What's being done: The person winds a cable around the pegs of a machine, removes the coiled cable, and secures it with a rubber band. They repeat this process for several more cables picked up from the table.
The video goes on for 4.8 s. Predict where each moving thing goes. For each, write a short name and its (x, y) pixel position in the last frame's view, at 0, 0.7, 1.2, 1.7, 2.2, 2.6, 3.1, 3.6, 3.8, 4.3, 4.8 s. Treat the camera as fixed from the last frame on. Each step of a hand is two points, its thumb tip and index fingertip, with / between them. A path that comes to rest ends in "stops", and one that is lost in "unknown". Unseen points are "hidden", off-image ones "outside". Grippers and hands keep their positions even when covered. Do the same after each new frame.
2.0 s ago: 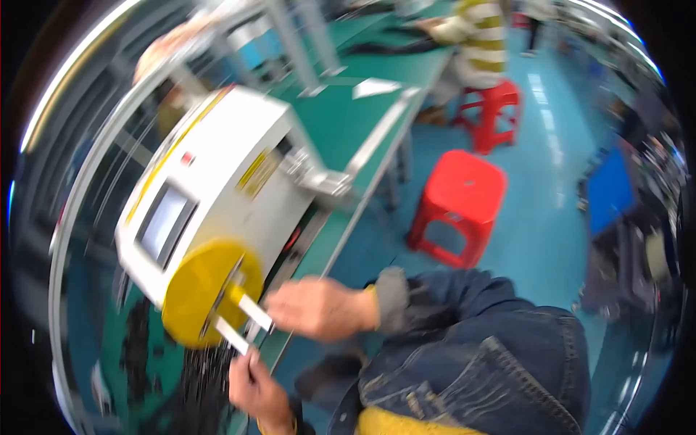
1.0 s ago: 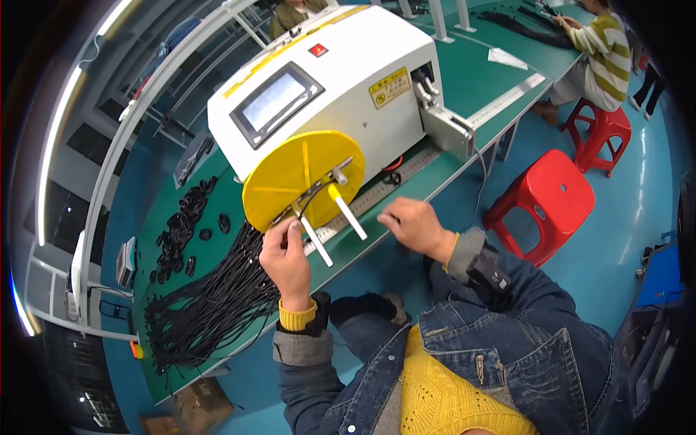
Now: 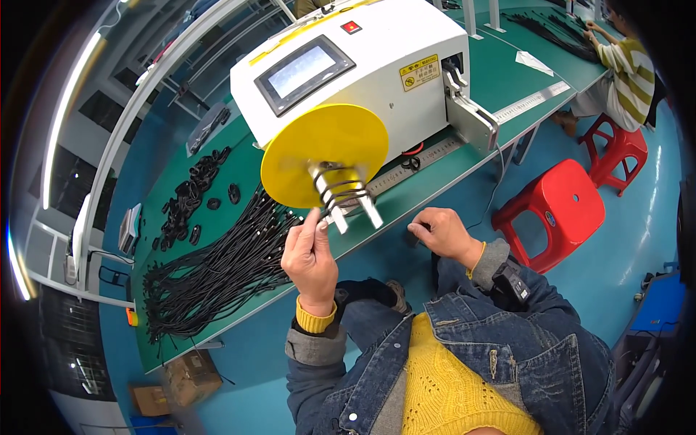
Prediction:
black cable: (341, 191) (355, 188) (342, 205) (352, 199) (348, 226) (393, 273) (400, 295) (394, 287) (390, 292) (394, 289) (384, 274)
left hand: (321, 224)/(315, 210) (354, 207)/(339, 184) (333, 224)/(310, 187) (346, 213)/(335, 192) (353, 231)/(344, 222) (397, 273)/(387, 265) (405, 263)/(422, 277) (408, 292)/(410, 300) (402, 286)/(408, 300) (407, 290)/(409, 298) (402, 276)/(400, 281)
right hand: (412, 227)/(419, 228) (369, 212)/(378, 208) (363, 214)/(359, 161) (359, 219)/(361, 174) (356, 231)/(371, 212) (401, 269)/(407, 254) (402, 277)/(407, 266) (394, 283)/(394, 276) (392, 283)/(392, 279) (395, 286)/(394, 281) (409, 206)/(408, 192)

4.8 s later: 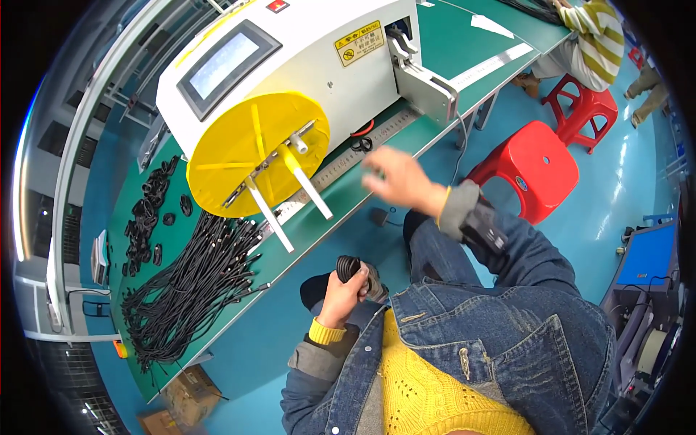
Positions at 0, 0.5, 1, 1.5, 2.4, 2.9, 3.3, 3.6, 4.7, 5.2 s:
black cable: (349, 270) (329, 186) (329, 171) (329, 168) (331, 191) (331, 249) (351, 258) (342, 262) hidden hidden
black rubber band: hidden (348, 170) (355, 156) (361, 145) (354, 175) (355, 233) (354, 237) (354, 239) hidden hidden
left hand: (368, 269)/(367, 274) (346, 179)/(351, 185) (345, 165)/(349, 172) (344, 167)/(343, 174) (346, 190)/(347, 194) (349, 247)/(350, 248) (372, 262)/(369, 251) (363, 272)/(357, 252) (139, 282)/(143, 275) (230, 312)/(224, 307)
right hand: (365, 193)/(361, 178) (356, 173)/(355, 170) (359, 159)/(360, 161) (372, 139)/(368, 142) (360, 176)/(359, 181) (363, 242)/(353, 243) (356, 261)/(332, 244) (356, 239)/(353, 238) (371, 237)/(376, 232) (354, 269)/(359, 262)

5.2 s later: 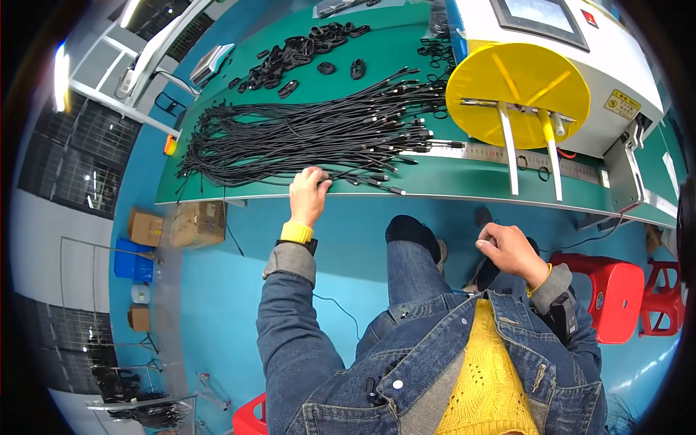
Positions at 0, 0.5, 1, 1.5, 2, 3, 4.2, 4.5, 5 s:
black cable: (332, 177) (397, 233) (474, 251) (471, 256) (472, 255) (456, 239) (398, 224) (358, 253) (391, 274)
left hand: (328, 184)/(326, 176) (352, 230)/(355, 229) (418, 237)/(415, 236) (431, 247)/(424, 246) (433, 246)/(428, 246) (405, 224)/(399, 222) (229, 155)/(226, 154) (242, 163)/(231, 158) (321, 245)/(294, 239)
right hand: (481, 245)/(486, 242) (482, 244)/(487, 206) (514, 274)/(525, 257) (514, 280)/(520, 263) (514, 278)/(520, 263) (515, 279)/(522, 255) (529, 271)/(530, 260) (543, 265)/(543, 255) (584, 254)/(586, 242)

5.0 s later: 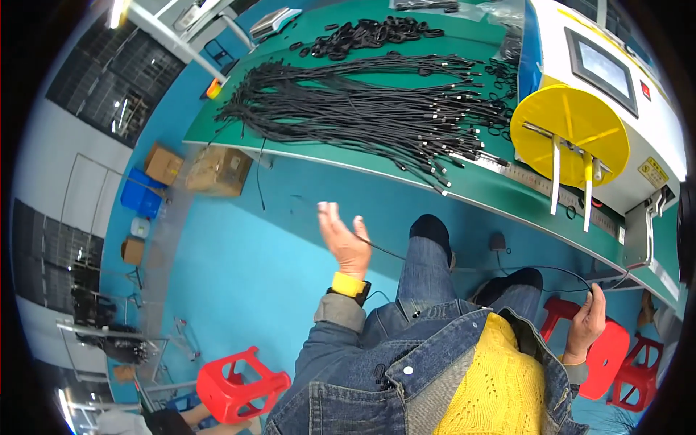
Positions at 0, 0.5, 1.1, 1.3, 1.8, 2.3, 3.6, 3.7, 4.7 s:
black cable: (419, 262) (553, 265) (565, 149) (559, 147) (545, 148) (555, 177) (569, 183) (570, 183) (569, 197)
left hand: (355, 218)/(332, 205) (522, 280)/(532, 262) (534, 144)/(535, 141) (532, 143)/(533, 139) (521, 153)/(525, 142) (525, 182)/(530, 168) (567, 204)/(561, 195) (569, 203)/(565, 191) (558, 208)/(556, 190)
right hand: (590, 294)/(595, 284) (588, 273)/(599, 259) (583, 178)/(588, 178) (582, 189)/(585, 193) (553, 271)/(554, 274) (546, 272)/(547, 276) (565, 213)/(578, 205) (569, 211)/(585, 200) (555, 213)/(578, 194)

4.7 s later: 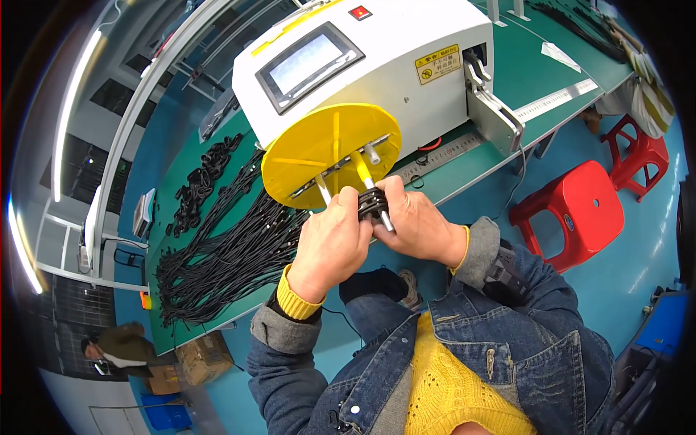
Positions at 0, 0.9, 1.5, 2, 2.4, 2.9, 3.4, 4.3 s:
black cable: (372, 203) (407, 294) (407, 287) (378, 263) (368, 269) (343, 291) (341, 300) (357, 298)
black rubber band: (417, 181) (417, 181) (417, 181) (399, 225) (383, 261) (361, 288) (338, 285) (343, 288)
left hand: (368, 226)/(352, 218) (420, 303)/(413, 295) (421, 295)/(417, 294) (399, 264)/(401, 260) (381, 267)/(380, 268) (356, 288)/(355, 293) (359, 306)/(360, 306) (347, 295)/(374, 296)
right hand: (378, 224)/(379, 190) (412, 289)/(414, 280) (409, 286)/(408, 276) (413, 193)/(415, 189) (387, 258)/(390, 262) (379, 286)/(375, 291) (362, 292)/(330, 275) (338, 280)/(340, 273)

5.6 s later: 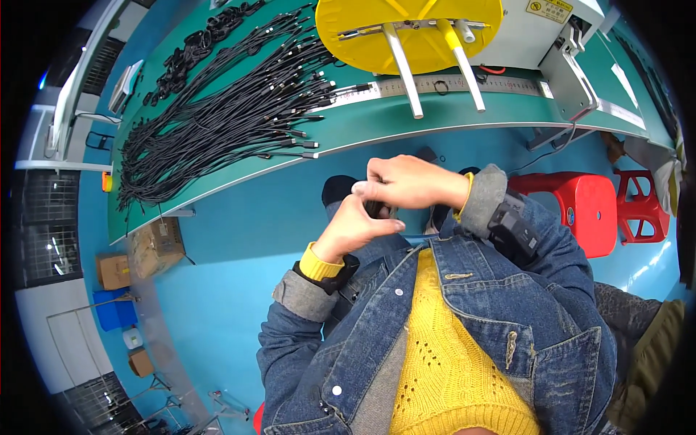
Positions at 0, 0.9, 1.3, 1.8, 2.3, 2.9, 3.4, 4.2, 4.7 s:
black cable: (374, 206) (297, 173) hidden hidden hidden hidden hidden hidden hidden
black cable: hidden hidden hidden (225, 123) (163, 149) (407, 179) (424, 49) (385, 32) (417, 49)
left hand: (399, 218)/(396, 206) (309, 180)/(317, 192) (204, 150)/(196, 145) (224, 116)/(219, 121) (156, 143)/(164, 145) (385, 187)/(385, 188) (389, 61)/(387, 56) (345, 50)/(346, 47) (366, 68)/(370, 49)
right hand: (364, 188)/(377, 182) (429, 208)/(437, 213) (423, 208)/(431, 214) (420, 211)/(428, 215) (424, 205)/(428, 209) (478, 181)/(476, 154) (469, 73)/(475, 59) (468, 151)/(478, 159) (479, 174)/(484, 177)

